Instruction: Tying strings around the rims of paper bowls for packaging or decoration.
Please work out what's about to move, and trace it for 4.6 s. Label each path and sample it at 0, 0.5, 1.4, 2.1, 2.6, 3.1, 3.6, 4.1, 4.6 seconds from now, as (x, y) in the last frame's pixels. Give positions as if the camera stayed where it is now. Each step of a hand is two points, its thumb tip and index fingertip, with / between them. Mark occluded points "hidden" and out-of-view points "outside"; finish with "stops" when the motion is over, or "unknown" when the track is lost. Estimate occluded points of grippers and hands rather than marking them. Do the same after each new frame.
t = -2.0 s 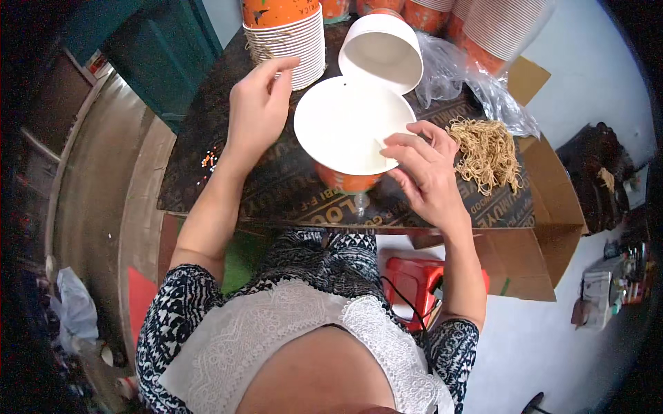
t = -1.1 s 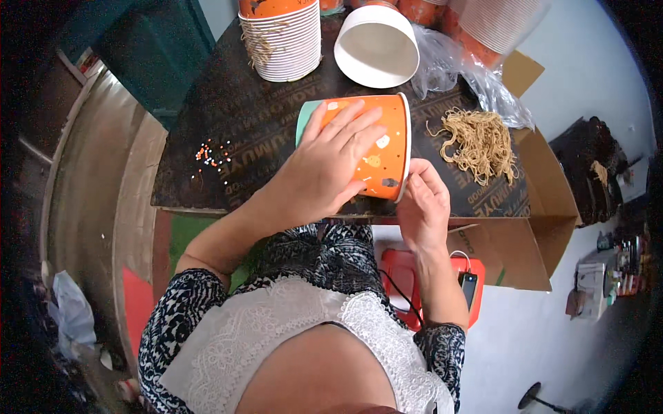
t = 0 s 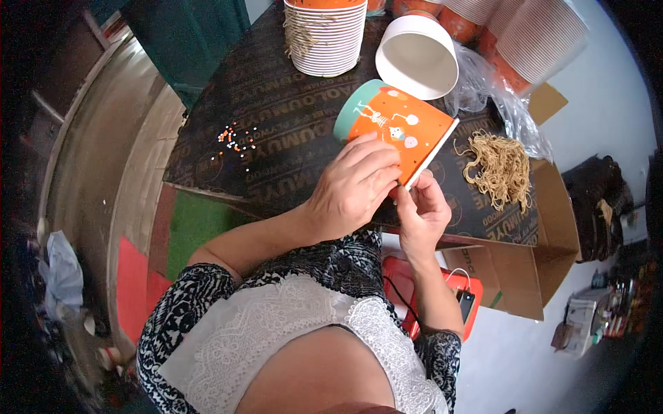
orange paper bowl with white interior: (396, 132) (401, 129) (404, 131) (391, 123) stops
piece of tan twine: hidden hidden hidden hidden hidden (439, 164) (420, 197) (312, 198) (340, 203)
left hand: (388, 187)/(395, 171) (384, 181)/(386, 170) (373, 179)/(376, 172) (228, 122)/(225, 125) (230, 118)/(231, 93) (317, 169)/(324, 172) (409, 193)/(401, 207) (151, 235)/(172, 235) (392, 237)/(381, 224)
right hand: (395, 190)/(400, 183) (387, 189)/(396, 180) (381, 189)/(389, 181) (412, 171)/(408, 155) (467, 157)/(468, 151) (447, 166)/(449, 164) (419, 198)/(425, 193) (471, 169)/(472, 166) (427, 219)/(392, 202)

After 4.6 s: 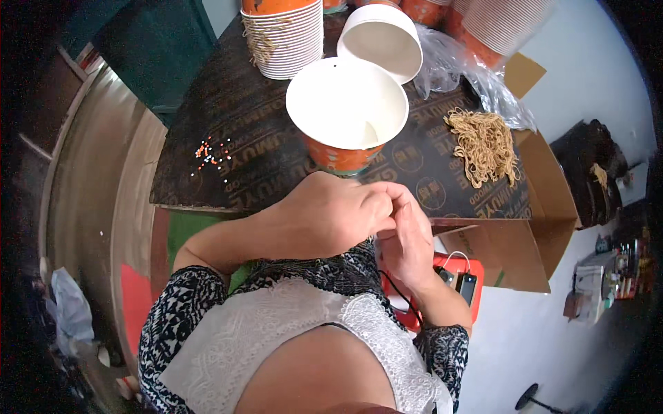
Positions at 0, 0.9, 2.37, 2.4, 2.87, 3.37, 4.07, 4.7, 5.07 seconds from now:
orange paper bowl with white interior: (347, 114) (347, 114) (347, 114) (347, 114) (347, 114) (356, 113) (366, 122) (371, 122) (371, 122)
piece of tan twine: (317, 200) (362, 202) (375, 162) (375, 161) (373, 160) (378, 157) (400, 162) (423, 136) (420, 141)
left hand: (376, 228)/(362, 216) (355, 186)/(342, 203) (327, 166)/(327, 166) (326, 165)/(326, 164) (349, 116)/(364, 102) (376, 150)/(366, 154) (401, 140)/(396, 145) (408, 147)/(405, 146) (409, 148)/(404, 146)
right hand: (408, 204)/(371, 192) (371, 203)/(372, 201) (373, 171)/(380, 174) (373, 170)/(380, 173) (369, 164)/(378, 164) (375, 162)/(382, 161) (403, 165)/(397, 170) (440, 145)/(434, 138) (419, 149)/(419, 144)

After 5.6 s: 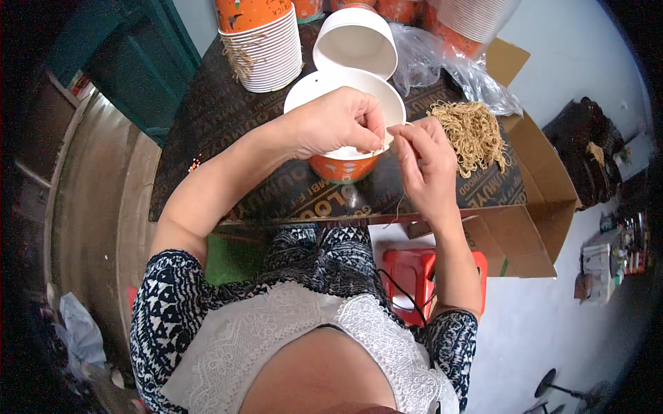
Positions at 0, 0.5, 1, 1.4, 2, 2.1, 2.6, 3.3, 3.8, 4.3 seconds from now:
orange paper bowl with white interior: (345, 123) (348, 120) (348, 119) (345, 115) (353, 117) (352, 117) (350, 116) (347, 117) (345, 117) (325, 108)
piece of tan twine: (392, 139) (395, 130) (396, 132) (381, 148) (394, 145) (394, 145) (395, 140) (403, 160) (408, 167) (418, 138)
left hand: (379, 148)/(378, 141) (380, 136)/(380, 130) (382, 135)/(381, 128) (368, 120)/(364, 122) (372, 130)/(375, 127) (378, 137)/(379, 132) (385, 141)/(382, 135) (374, 134)/(370, 134) (319, 74)/(333, 69) (295, 136)/(292, 125)
right hand: (396, 142)/(395, 135) (399, 141)/(396, 132) (394, 147)/(393, 143) (390, 160)/(391, 158) (396, 144)/(397, 145) (399, 137)/(396, 143) (395, 137)/(388, 148) (420, 178)/(420, 172) (426, 183)/(422, 178) (446, 185)/(429, 195)

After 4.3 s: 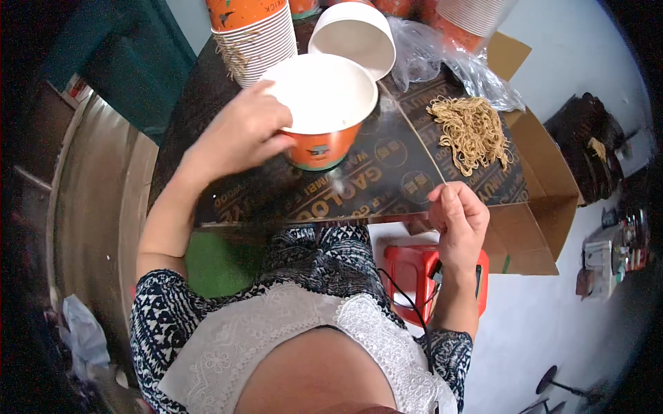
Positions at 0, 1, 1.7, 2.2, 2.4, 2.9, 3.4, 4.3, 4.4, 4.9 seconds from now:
orange paper bowl with white interior: (319, 108) (326, 119) (332, 120) (329, 127) (329, 128) (329, 128) (326, 127) (334, 129) stops
piece of tan twine: (418, 139) (419, 132) (390, 124) (386, 118) (386, 119) (385, 111) (380, 107) (391, 102) (352, 99) (368, 147)
left hand: (288, 138)/(284, 127) (370, 212)/(369, 214) (304, 161)/(301, 143) (322, 171)/(316, 161) (316, 162)/(310, 150) (335, 138)/(348, 129) (343, 157)/(334, 161) (363, 159)/(364, 161) (368, 164)/(368, 163) (370, 160)/(364, 161)
right hand: (448, 189)/(430, 199) (428, 184)/(436, 157) (372, 195)/(375, 195) (363, 183)/(370, 187) (360, 183)/(367, 187) (356, 180)/(365, 184) (358, 183)/(364, 180) (408, 155)/(403, 142) (388, 149)/(380, 135) (388, 155)/(387, 146)

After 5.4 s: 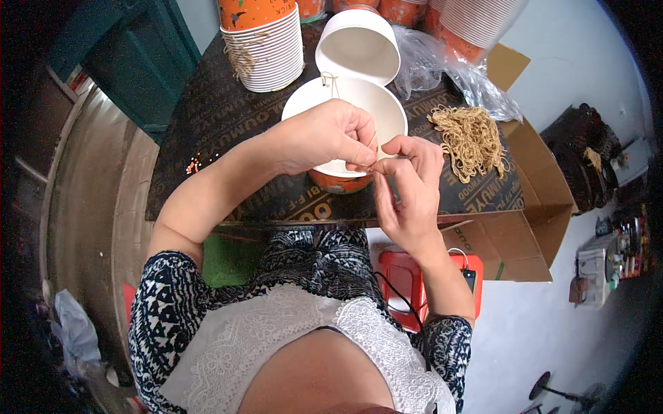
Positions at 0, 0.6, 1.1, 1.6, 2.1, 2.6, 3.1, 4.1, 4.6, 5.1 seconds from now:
orange paper bowl with white interior: (345, 132) (347, 130) (346, 130) (344, 127) (347, 131) (334, 129) stops
piece of tan twine: (373, 147) (376, 148) (376, 155) (362, 151) (368, 150) (375, 159) (373, 160) (363, 150) (362, 151) (361, 156)
left hand: (374, 163)/(371, 156) (368, 158)/(364, 151) (369, 158)/(365, 153) (359, 141)/(352, 140) (355, 159)/(352, 154) (354, 173)/(360, 171) (351, 165)/(353, 166) (347, 155)/(347, 154) stops
right hand: (379, 173)/(383, 166) (382, 165)/(381, 157) (382, 167)/(388, 163) (383, 184)/(387, 180) (378, 165)/(378, 165) (378, 163)/(381, 157) (386, 169)/(385, 159) (379, 162)/(380, 154) (381, 160)/(381, 155) (372, 169)/(375, 165)

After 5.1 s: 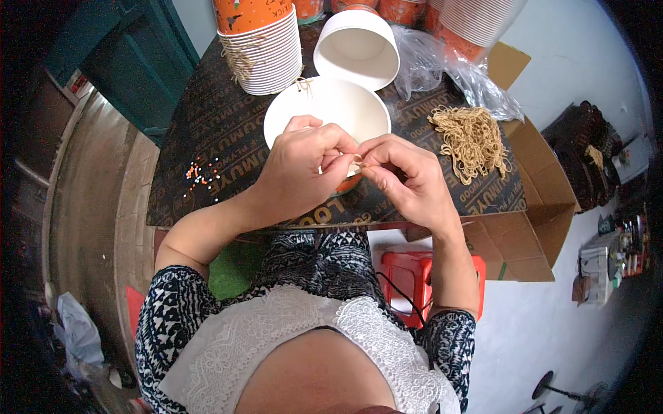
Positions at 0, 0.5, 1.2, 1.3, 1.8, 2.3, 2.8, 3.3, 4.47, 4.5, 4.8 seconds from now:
orange paper bowl with white interior: (327, 131) (332, 133) (333, 132) (334, 132) (334, 133) (338, 129) (317, 148) (263, 145) outside outside outside
piece of tan twine: (357, 158) (358, 152) (364, 151) (367, 155) (365, 148) (372, 138) (372, 138) (256, 198) hidden hidden hidden
left hand: (343, 156)/(344, 155) (345, 171)/(343, 168) (352, 167)/(350, 166) (351, 168)/(349, 165) (347, 175)/(349, 172) (294, 108)/(280, 111) (241, 107)/(231, 114) (207, 126)/(198, 130) outside outside outside
right hand: (368, 171)/(371, 167) (363, 168)/(367, 165) (369, 179)/(369, 171) (370, 178)/(370, 172) (380, 172)/(382, 171) (402, 178)/(403, 163) (445, 171)/(439, 170) (431, 176)/(427, 175) (425, 183)/(424, 182) stops

